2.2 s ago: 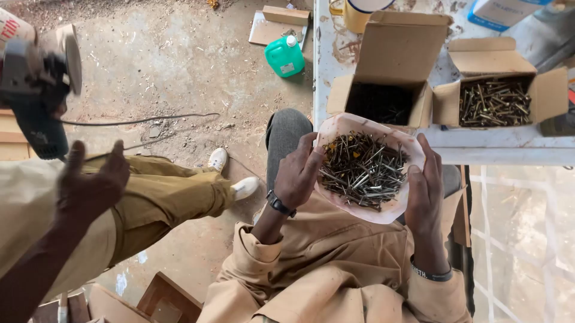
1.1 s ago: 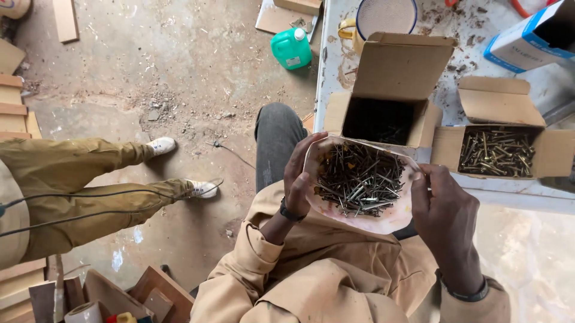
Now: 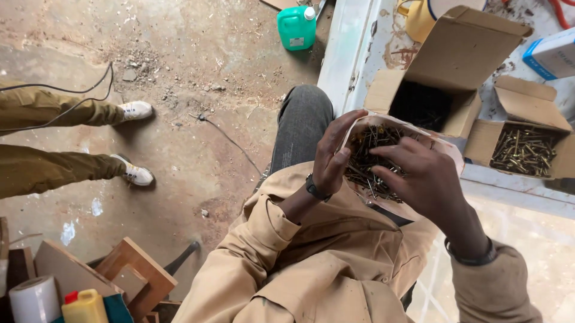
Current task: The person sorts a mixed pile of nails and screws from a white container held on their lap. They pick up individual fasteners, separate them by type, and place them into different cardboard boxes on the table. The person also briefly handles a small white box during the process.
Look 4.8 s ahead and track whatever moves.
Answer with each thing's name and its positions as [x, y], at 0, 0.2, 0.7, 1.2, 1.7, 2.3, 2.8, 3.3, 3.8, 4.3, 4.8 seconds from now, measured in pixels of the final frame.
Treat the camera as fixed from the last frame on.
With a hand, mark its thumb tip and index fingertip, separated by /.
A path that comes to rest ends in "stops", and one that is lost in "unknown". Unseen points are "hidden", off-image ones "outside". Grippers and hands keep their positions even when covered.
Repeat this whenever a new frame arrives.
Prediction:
right hand: [374, 167]/[373, 153] [373, 158]/[376, 156] [419, 165]/[410, 151] [381, 151]/[381, 151] [408, 154]/[397, 146] [355, 156]/[368, 148] [407, 162]/[404, 161] [424, 167]/[420, 161] [371, 148]/[375, 140] [365, 152]/[371, 138] [419, 156]/[407, 155]

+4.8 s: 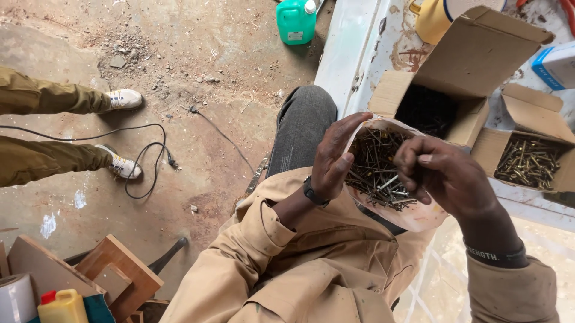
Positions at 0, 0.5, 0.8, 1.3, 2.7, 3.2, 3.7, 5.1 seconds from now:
right hand: [424, 168]/[412, 166] [371, 149]/[373, 137] [371, 158]/[364, 146] [377, 160]/[370, 150] [406, 190]/[394, 183] [381, 161]/[370, 159] [382, 172]/[363, 161] [395, 179]/[391, 177]

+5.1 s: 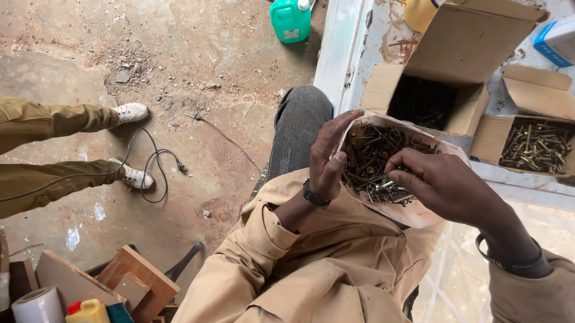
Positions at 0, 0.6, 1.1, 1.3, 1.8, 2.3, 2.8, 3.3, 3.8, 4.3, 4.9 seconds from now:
white plastic container of mixed nails and screws: [399, 167] [399, 170] [407, 169] [406, 168] [403, 167] [407, 169] [411, 168] [407, 170] [407, 169] stops
left hand: [341, 153]/[357, 116] [344, 155]/[358, 116] [347, 154]/[362, 116] [347, 152]/[360, 114] [347, 154]/[358, 115] [346, 155]/[358, 117] [351, 156]/[360, 118] [392, 214]/[342, 160] [379, 210]/[348, 170] [374, 199]/[347, 165] [379, 207]/[348, 165]
right hand: [392, 176]/[389, 174] [487, 140]/[481, 156] [450, 94]/[435, 90] [443, 113]/[423, 104] [399, 186]/[389, 170] [405, 203]/[385, 188] [394, 196]/[413, 147] [400, 198]/[394, 168] [416, 159]/[415, 145] [386, 152]/[389, 143] [457, 172]/[454, 170]

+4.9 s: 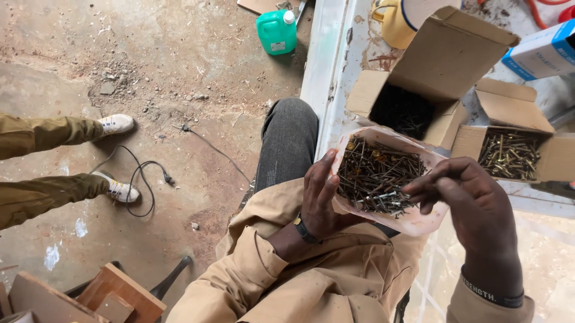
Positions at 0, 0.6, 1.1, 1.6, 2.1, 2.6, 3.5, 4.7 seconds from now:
left hand: [366, 218]/[334, 178] [370, 216]/[336, 178] [361, 216]/[334, 179] [344, 197]/[333, 177] [369, 215]/[336, 177] [355, 211]/[334, 178] [362, 210]/[336, 177] [369, 219]/[340, 179]
right hand: [439, 182]/[437, 180] [377, 157]/[384, 161] [372, 170]/[373, 161] [407, 174]/[413, 169] [347, 180]/[344, 179] [398, 160]/[401, 166] [363, 165]/[370, 163] [448, 184]/[450, 184]

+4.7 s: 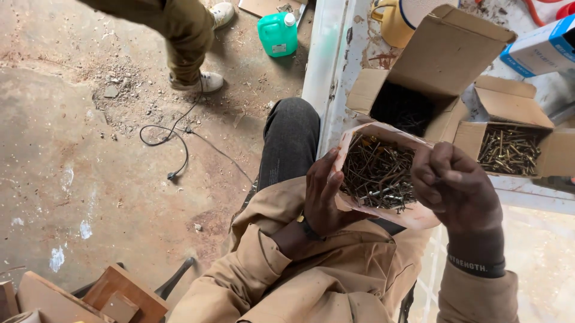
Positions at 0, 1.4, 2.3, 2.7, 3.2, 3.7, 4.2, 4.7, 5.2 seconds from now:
white plastic container of mixed nails and screws: [392, 173] [395, 178] [415, 181] [412, 180] [401, 178] [411, 180] [407, 181] stops
left hand: [369, 214]/[339, 174] [381, 215]/[339, 175] [382, 191]/[346, 157] [379, 187]/[342, 162] [383, 211]/[340, 172] [375, 192]/[345, 161] [377, 195]/[339, 166] [384, 212]/[339, 173] [383, 215]/[342, 173]
right hand: [445, 178]/[448, 178] [341, 154]/[353, 143] [361, 152]/[352, 142] [353, 153]/[350, 153] [339, 153]/[345, 150] [361, 152]/[366, 141] [354, 169]/[352, 167] [359, 161]/[358, 167] [357, 158]/[356, 162]

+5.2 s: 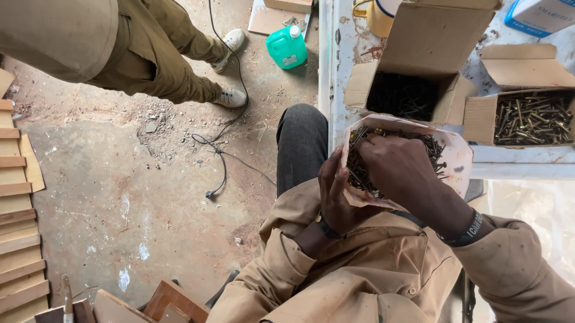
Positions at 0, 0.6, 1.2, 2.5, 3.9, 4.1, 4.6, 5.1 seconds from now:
right hand: [366, 151]/[366, 155] [364, 154]/[367, 151] [359, 155]/[364, 151] [364, 157]/[361, 159] [414, 146]/[414, 147] [415, 151]/[403, 147] [371, 162]/[367, 170] [374, 164]/[353, 174]

